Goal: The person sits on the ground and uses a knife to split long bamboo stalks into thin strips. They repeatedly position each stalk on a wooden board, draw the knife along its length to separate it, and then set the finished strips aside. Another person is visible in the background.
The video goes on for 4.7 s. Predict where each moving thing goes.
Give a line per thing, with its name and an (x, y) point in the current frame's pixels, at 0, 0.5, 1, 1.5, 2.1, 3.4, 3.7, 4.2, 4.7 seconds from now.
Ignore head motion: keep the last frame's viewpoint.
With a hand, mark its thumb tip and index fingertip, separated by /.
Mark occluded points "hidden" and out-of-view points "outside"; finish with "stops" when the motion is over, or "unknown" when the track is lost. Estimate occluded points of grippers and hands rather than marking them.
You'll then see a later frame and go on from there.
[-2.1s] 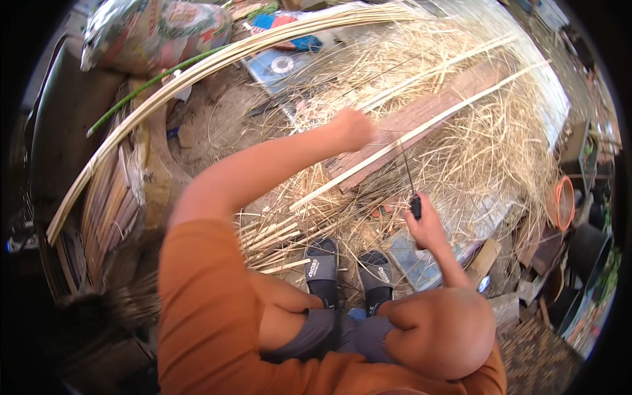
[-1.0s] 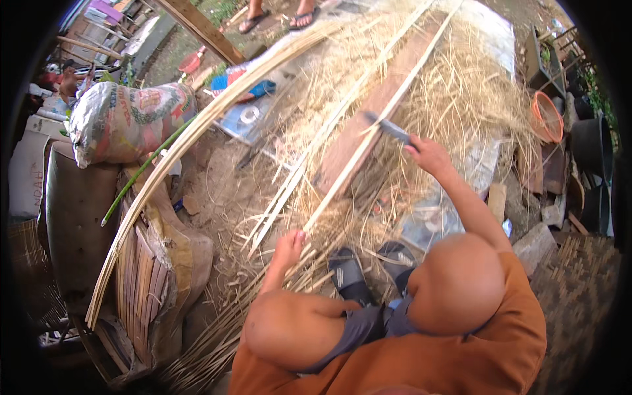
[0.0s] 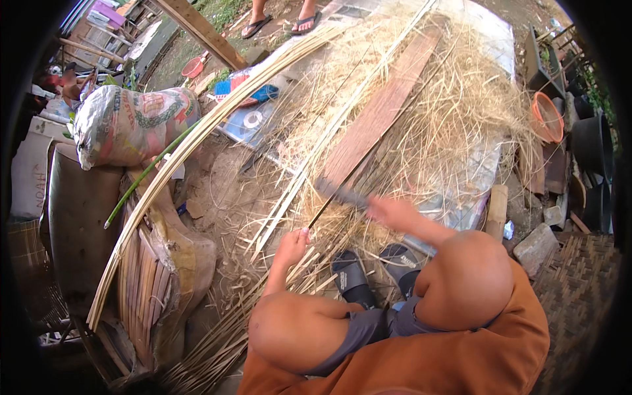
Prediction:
black-handled knife: (346, 196) (351, 214) (346, 218) (431, 108) (384, 139) (362, 173) (360, 164) (339, 217) (437, 102)
long thin bamboo strip: (380, 141) (378, 132) (385, 123) (378, 132) (383, 129) (383, 126) (367, 147) (366, 146) (347, 175)
left hand: (305, 230)/(305, 244) (312, 238)/(307, 244) (310, 239)/(310, 253) (294, 251)/(295, 261) (308, 237)/(303, 242) (316, 234)/(308, 237) (306, 247)/(296, 247) (292, 254)/(293, 262) (282, 264)/(280, 274)
right hand: (373, 210)/(371, 197) (386, 202)/(385, 192) (396, 180)/(395, 172) (434, 131)/(437, 127) (399, 161)/(403, 155) (386, 191)/(385, 178) (384, 180)/(384, 171) (376, 206)/(376, 191) (440, 124)/(442, 125)

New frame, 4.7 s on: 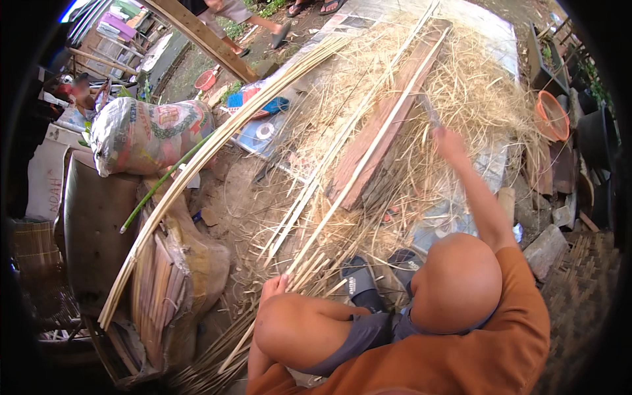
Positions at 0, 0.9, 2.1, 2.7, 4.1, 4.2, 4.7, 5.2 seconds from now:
black-handled knife: (431, 112) (376, 164) (382, 150) (370, 186) (382, 156) (368, 169) (376, 155) (426, 115)
long thin bamboo strip: (348, 188) (353, 182) (349, 190) (342, 202) (335, 214) (330, 219) (320, 240) (317, 250)
left hand: (289, 275)/(287, 285) (319, 242)/(317, 251) (307, 262)/(306, 271) (317, 248)/(319, 254) (318, 245)/(315, 256) (315, 248)/(313, 258) (316, 256)/(311, 262) (308, 263)/(306, 271)
right hand: (435, 132)/(437, 134) (385, 189)/(389, 179) (397, 171)/(401, 168) (387, 191)/(387, 181) (393, 178)/(395, 171) (386, 186)/(386, 176) (392, 173)/(396, 167) (430, 132)/(434, 133)

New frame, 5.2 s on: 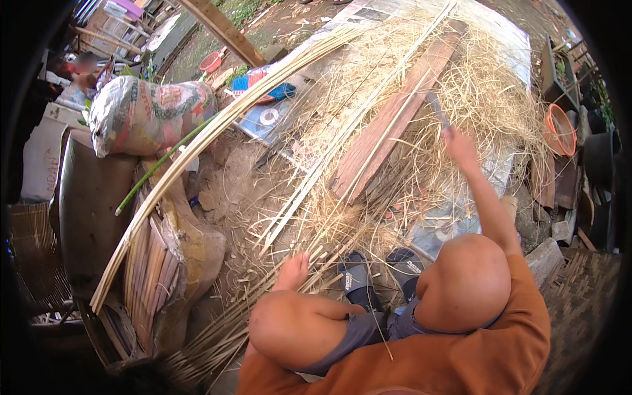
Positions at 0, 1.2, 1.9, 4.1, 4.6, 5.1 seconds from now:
black-handled knife: (439, 114) (387, 151) (402, 144) (386, 155) (358, 210) (413, 132)
long thin bamboo strip: (316, 241) (313, 239) (304, 251) (313, 242) stops
left hand: (307, 254)/(303, 262) (317, 238)/(318, 241) (301, 253)/(300, 259) (318, 230)/(317, 245) (323, 231)/(320, 240) (320, 229)/(318, 237)
right hand: (442, 131)/(446, 133) (406, 168)/(409, 155) (416, 162)/(419, 155) (404, 180)/(406, 172) (386, 212)/(388, 199) (414, 155)/(417, 152)

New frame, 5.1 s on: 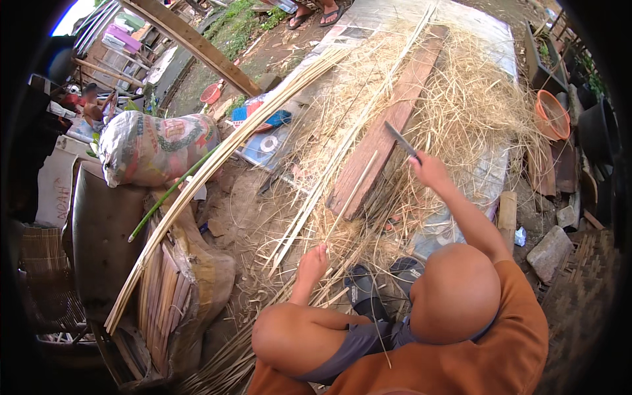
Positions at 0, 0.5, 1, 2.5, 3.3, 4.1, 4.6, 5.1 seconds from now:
black-handled knife: (403, 143) (368, 176) (403, 168) (405, 202) stops
long thin bamboo strip: (316, 257) (311, 264) (299, 271) hidden hidden hidden hidden hidden
long thin bamboo strip: (343, 150) (343, 150) (343, 150) (343, 150) (343, 150) (365, 112) (356, 114) (245, 128)
left hand: (324, 246)/(323, 254) (321, 241)/(318, 256) (308, 257)/(308, 266) (256, 288)/(255, 279) (295, 209)/(294, 209) (308, 213)/(300, 204) (299, 216)/(300, 216) (237, 161)/(228, 160)
right hand: (406, 165)/(410, 162) (386, 191)/(389, 183) (413, 186)/(416, 180) (413, 222)/(416, 205) (423, 227)/(428, 215) stops

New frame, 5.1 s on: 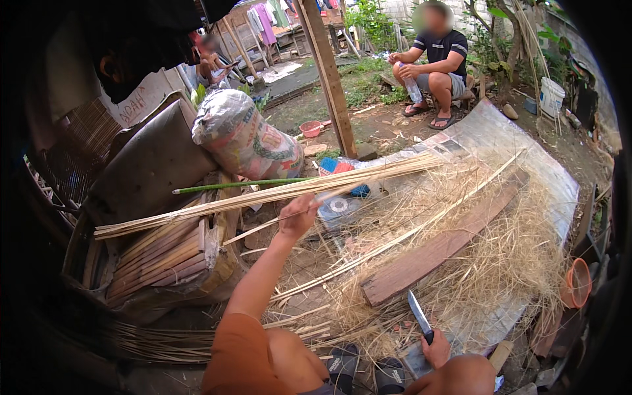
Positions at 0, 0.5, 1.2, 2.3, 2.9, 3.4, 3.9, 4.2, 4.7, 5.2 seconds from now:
black-handled knife: (421, 316) (419, 317) (379, 328) (384, 297) (320, 353) (360, 311) (411, 273) (335, 328) (445, 278) (423, 290)
long thin bamboo strip: (351, 188) (441, 187) (449, 211) (446, 263) (448, 264) (445, 265) (445, 261) (440, 266) (452, 258) (448, 258)
left hand: (320, 205)/(314, 199) (344, 236)/(338, 246) (392, 237)/(386, 244) (445, 258)/(445, 254) (444, 258)/(443, 255) (449, 254)/(445, 257) (449, 251)/(443, 258) (439, 258)/(436, 259) (360, 310)/(354, 321) (342, 312)/(337, 320)
right hand: (424, 339)/(433, 332) (421, 340)/(431, 332) (389, 354)/(395, 343) (393, 327)/(390, 328) (364, 366)/(363, 351) (374, 349)/(373, 343) (393, 328)/(396, 320) (362, 357)/(362, 345) (447, 307)/(453, 292) (428, 311)/(431, 302)

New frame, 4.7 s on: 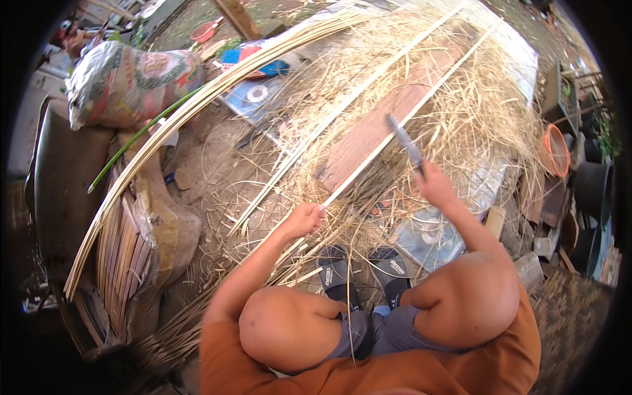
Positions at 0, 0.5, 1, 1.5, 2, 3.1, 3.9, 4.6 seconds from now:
black-handled knife: (407, 144) (385, 163) (449, 122) (441, 117) (428, 125) (384, 154) (437, 120) (398, 137)
long thin bamboo strip: (406, 118) (403, 120) (393, 124) (395, 122) (389, 120) (386, 133) (375, 137) (369, 135)
left hand: (323, 209)/(322, 223) (304, 217)/(303, 227) (294, 226)/(290, 230) (301, 216)/(300, 229) (302, 224)/(298, 233) (290, 234)/(281, 238) (277, 243)/(275, 253) (279, 245)/(275, 255)
right hand: (420, 178)/(422, 159) (400, 186)/(398, 174) (449, 139)/(451, 140) (441, 133)/(441, 139) (429, 147)/(432, 146) (399, 180)/(401, 168) (441, 141)/(442, 140) (403, 165)/(403, 160)

